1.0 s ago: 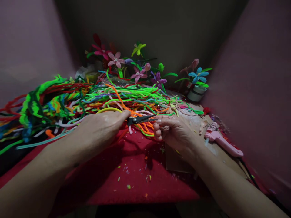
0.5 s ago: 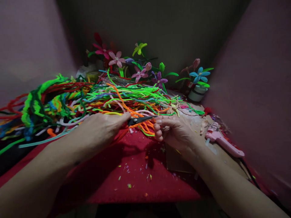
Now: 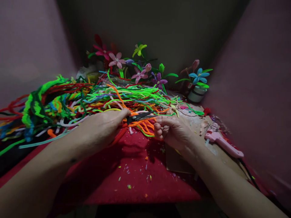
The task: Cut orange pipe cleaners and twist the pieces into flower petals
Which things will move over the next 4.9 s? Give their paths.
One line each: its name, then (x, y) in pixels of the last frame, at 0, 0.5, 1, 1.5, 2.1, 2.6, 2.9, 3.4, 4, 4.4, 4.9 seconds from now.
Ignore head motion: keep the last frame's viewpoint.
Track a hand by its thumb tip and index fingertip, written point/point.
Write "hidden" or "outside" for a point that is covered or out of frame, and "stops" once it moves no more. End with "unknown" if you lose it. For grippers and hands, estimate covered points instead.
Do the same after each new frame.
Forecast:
red-handled scissors: (130, 121) (132, 122) (132, 123) (133, 119) (134, 113) (136, 114) (140, 114) (132, 139) (136, 140) stops
orange pipe cleaner: hidden hidden hidden hidden hidden (149, 118) (152, 121) (163, 83) (127, 105) (144, 112) (143, 106)
right hand: (156, 122)/(157, 122) (156, 123)/(156, 122) (156, 123)/(157, 123) (153, 126)/(152, 124) (152, 123)/(156, 133) (151, 133)/(146, 116) (160, 113)/(156, 116) (190, 96)/(191, 96) (163, 110)/(162, 118) (176, 100)/(173, 104) (174, 102)/(176, 97)

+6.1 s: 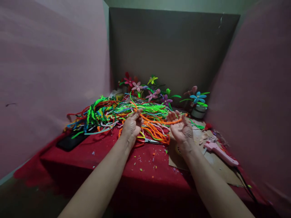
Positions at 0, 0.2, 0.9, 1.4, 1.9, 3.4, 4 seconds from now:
orange pipe cleaner: (157, 122) (160, 120) (156, 124) (162, 122) (165, 122) (158, 117) (154, 113)
left hand: (141, 109)/(141, 110) (145, 111)/(144, 112) (146, 114)/(148, 116) (143, 113)/(145, 114) (141, 112)/(141, 112) (158, 114)/(159, 116) (150, 108)/(152, 107)
right hand: (182, 113)/(181, 116) (169, 118)/(168, 113) (168, 116)/(159, 123) (169, 116)/(160, 120) (166, 117)/(163, 117) (171, 114)/(172, 114) (189, 105)/(182, 103)

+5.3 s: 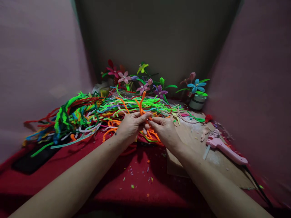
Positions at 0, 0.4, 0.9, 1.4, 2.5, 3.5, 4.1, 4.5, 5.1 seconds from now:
orange pipe cleaner: (144, 113) (142, 115) (144, 114) (140, 117) (142, 115) (147, 120) (149, 118) (149, 121) (144, 127)
left hand: (152, 115)/(152, 116) (148, 113)/(148, 115) (150, 113)/(146, 120) (143, 107)/(139, 112) (148, 115)/(145, 117) (152, 119)/(146, 123) (149, 121)/(149, 121) (148, 122)/(145, 125) (146, 125)/(141, 129)
right hand: (147, 120)/(147, 128) (151, 121)/(150, 121) (146, 127)/(148, 127) (141, 129)/(147, 135) (145, 125)/(145, 126) (147, 125)/(147, 125) (149, 124)/(149, 125) (149, 127)/(150, 130) (151, 128)/(148, 134)

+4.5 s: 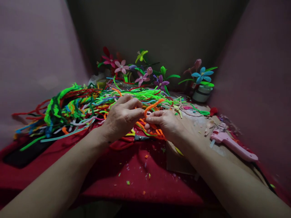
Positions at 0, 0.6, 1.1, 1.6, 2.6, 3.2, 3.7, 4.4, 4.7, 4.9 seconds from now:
orange pipe cleaner: (146, 113) (140, 119) (140, 114) (145, 112) (140, 109) (143, 116) (142, 116) (144, 115) (143, 118) (144, 118)
left hand: (146, 114)/(142, 118) (142, 118)/(137, 122) (147, 116)/(145, 116) (146, 114)/(142, 119) (140, 110)/(136, 115) (143, 112)/(141, 119) (144, 113)/(142, 120) (147, 113)/(145, 117) (146, 111)/(144, 116) (147, 111)/(146, 115)
right hand: (146, 120)/(148, 123) (148, 121)/(145, 127) (145, 116)/(147, 121) (145, 119)/(143, 123) (147, 116)/(144, 121) (145, 117)/(142, 123) (144, 119)/(142, 123) (140, 121)/(145, 126) (139, 121)/(141, 129) (140, 122)/(142, 130)

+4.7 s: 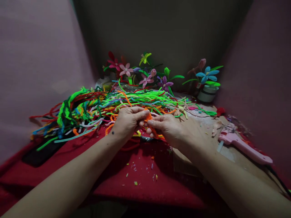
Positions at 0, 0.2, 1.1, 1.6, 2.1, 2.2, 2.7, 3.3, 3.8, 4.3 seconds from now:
orange pipe cleaner: (149, 119) (150, 119) (156, 112) (160, 113) (161, 112) (163, 110) (161, 112) (155, 114) (157, 117) (151, 116)
left hand: (152, 112)/(150, 117) (153, 112)/(152, 116) (154, 111)/(152, 114) (162, 127)/(159, 133) (162, 126)/(155, 135) (159, 123)/(157, 127) (155, 125)/(161, 123) (149, 115)/(159, 114) (154, 119)/(157, 120) (148, 120)/(146, 123)
right hand: (145, 122)/(147, 129) (146, 123)/(149, 131) (153, 114)/(154, 117) (157, 114)/(159, 116) (158, 113)/(162, 116) (160, 110)/(163, 113) (158, 111)/(161, 111) (155, 116)/(158, 118) (155, 119)/(157, 120) (156, 122)/(158, 126)

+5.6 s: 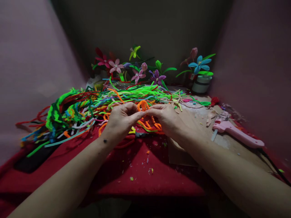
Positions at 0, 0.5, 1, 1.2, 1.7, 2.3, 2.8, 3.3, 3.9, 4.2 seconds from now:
orange pipe cleaner: (143, 108) (143, 108) (145, 110) (147, 110) (148, 112) (146, 110) (143, 105) (142, 106) (142, 108) (142, 109)
left hand: (147, 113)/(140, 118) (149, 115)/(143, 117) (152, 124)/(148, 115) (152, 122)/(149, 115) (150, 117)/(146, 123) (147, 116)/(145, 117) (147, 114)/(143, 114) (147, 115)/(145, 112) (145, 118)/(145, 114) (143, 121)/(145, 116)
right hand: (148, 114)/(147, 118) (145, 112)/(147, 117) (144, 112)/(149, 115) (146, 112)/(150, 114) (147, 105)/(149, 110) (147, 105)/(150, 113) (145, 107)/(149, 108) (146, 109)/(146, 111) (146, 111)/(144, 114) (146, 111)/(144, 116)

